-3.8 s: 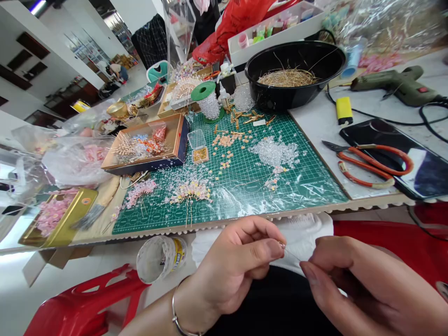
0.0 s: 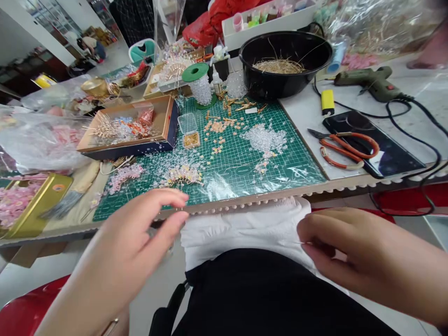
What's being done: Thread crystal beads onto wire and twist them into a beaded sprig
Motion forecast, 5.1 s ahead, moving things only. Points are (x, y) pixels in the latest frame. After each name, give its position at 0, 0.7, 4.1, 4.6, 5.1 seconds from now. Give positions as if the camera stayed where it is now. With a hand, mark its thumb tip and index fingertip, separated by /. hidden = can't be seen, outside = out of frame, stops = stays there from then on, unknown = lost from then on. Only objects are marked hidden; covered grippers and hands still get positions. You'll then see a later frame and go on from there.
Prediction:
thin gold wire with beads: hidden (289, 248) hidden (259, 221) (259, 229)
left hand: (197, 223)/(197, 222) (291, 247)/(274, 253) (237, 138)/(240, 145) (252, 140)/(255, 147) (244, 139)/(243, 143)

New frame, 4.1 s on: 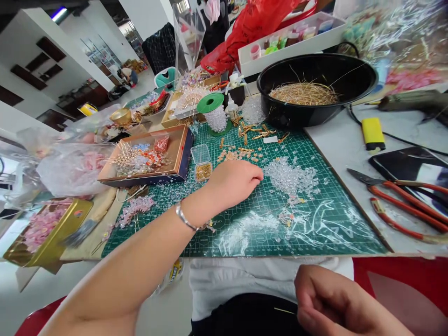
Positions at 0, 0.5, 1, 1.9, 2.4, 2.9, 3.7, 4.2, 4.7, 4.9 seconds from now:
thin gold wire with beads: hidden (291, 323) outside outside outside outside outside outside (313, 323) (310, 317)
left hand: (255, 179)/(259, 185) (274, 181)/(278, 188) (264, 180)/(263, 185) outside/(296, 332) outside outside outside/(304, 312) outside/(306, 305) (310, 317)/(324, 296) (262, 180)/(265, 184)

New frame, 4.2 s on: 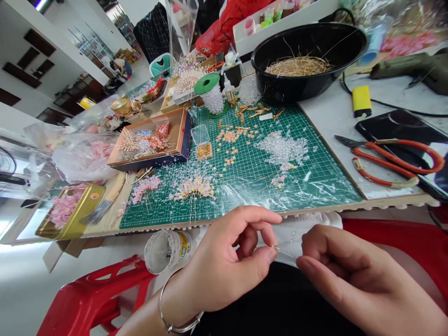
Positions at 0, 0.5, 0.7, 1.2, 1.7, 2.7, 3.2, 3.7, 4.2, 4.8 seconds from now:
thin gold wire with beads: (288, 255) (291, 244) (290, 242) (297, 226) (284, 247) (281, 260) (277, 238) (279, 228) (339, 190) (297, 218)
left hand: (275, 252)/(282, 221) (284, 227)/(297, 216) (254, 147)/(258, 153) (253, 139)/(253, 146) (279, 240)/(276, 236) (277, 258)/(288, 257) (241, 193)/(243, 200) (223, 163)/(225, 172) (245, 199)/(243, 199) (233, 184)/(233, 189)
right hand: (292, 254)/(324, 286) (292, 241)/(297, 263) (297, 240)/(298, 259) (296, 214)/(309, 228) (291, 244)/(313, 274) (278, 257)/(289, 281) (280, 240)/(289, 263) (282, 221)/(295, 249) (341, 189)/(364, 225) (305, 221)/(314, 248)

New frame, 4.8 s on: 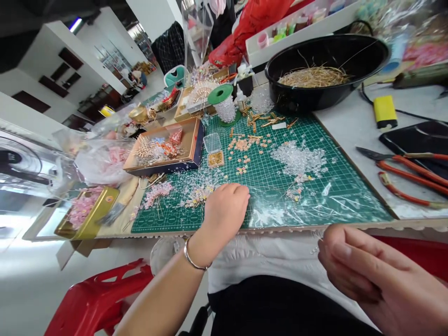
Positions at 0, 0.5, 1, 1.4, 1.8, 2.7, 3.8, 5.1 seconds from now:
thin gold wire with beads: (320, 236) (312, 235) (312, 243) (309, 262) (315, 271) (307, 264) (306, 260) (323, 298)
left hand: (247, 195)/(246, 199) (240, 166)/(243, 173) (269, 198)/(268, 201) (310, 254)/(294, 252) (316, 268)/(302, 261) (300, 271)/(331, 276) (218, 146)/(220, 150) (330, 304)/(316, 291)
right hand: (329, 241)/(341, 271) (318, 233)/(325, 260) (318, 242)/(335, 275) (321, 260)/(334, 294) (324, 267)/(342, 305) (305, 260)/(310, 285) (306, 253)/(330, 286) (326, 290)/(359, 335)

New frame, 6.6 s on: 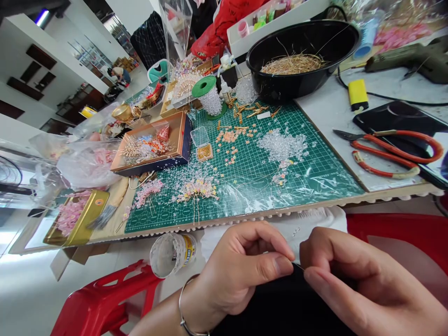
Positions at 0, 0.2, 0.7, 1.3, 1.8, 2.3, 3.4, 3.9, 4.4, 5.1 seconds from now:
thin gold wire with beads: (299, 266) (299, 267) (300, 266) (299, 268) (299, 271) (300, 270) hidden (301, 256) (303, 262) (303, 262)
left hand: (304, 275)/(289, 262) (299, 267)/(287, 260) (304, 273)/(287, 262) (306, 275)/(293, 264) (303, 276)/(303, 269) (292, 269)/(308, 272) (325, 266)/(320, 265) (305, 266)/(311, 254) (308, 270)/(321, 258) (312, 273)/(322, 265)
right hand: (300, 259)/(326, 295) (298, 261)/(327, 296) (301, 259)/(328, 294) (301, 260)/(328, 297) (299, 260)/(327, 297) (302, 266)/(298, 270) unknown

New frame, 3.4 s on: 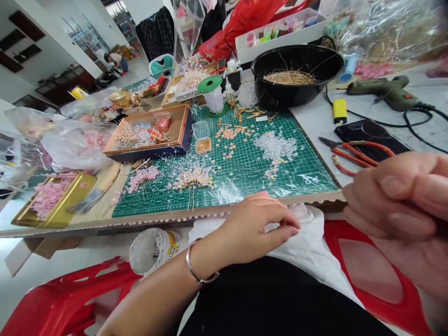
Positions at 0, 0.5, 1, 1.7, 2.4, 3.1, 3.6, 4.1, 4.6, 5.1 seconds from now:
thin gold wire with beads: hidden (287, 223) (289, 227) (288, 228) (281, 223) (282, 228) (289, 224) (292, 230) (291, 233) (294, 234)
left hand: (305, 235)/(301, 236) (290, 229)/(296, 222) (292, 231)/(303, 223) (295, 234)/(303, 227) (286, 229)/(285, 220) (291, 236)/(292, 221) (288, 225)/(279, 215) (286, 231)/(281, 214) (287, 233)/(281, 215) (290, 235)/(284, 217)

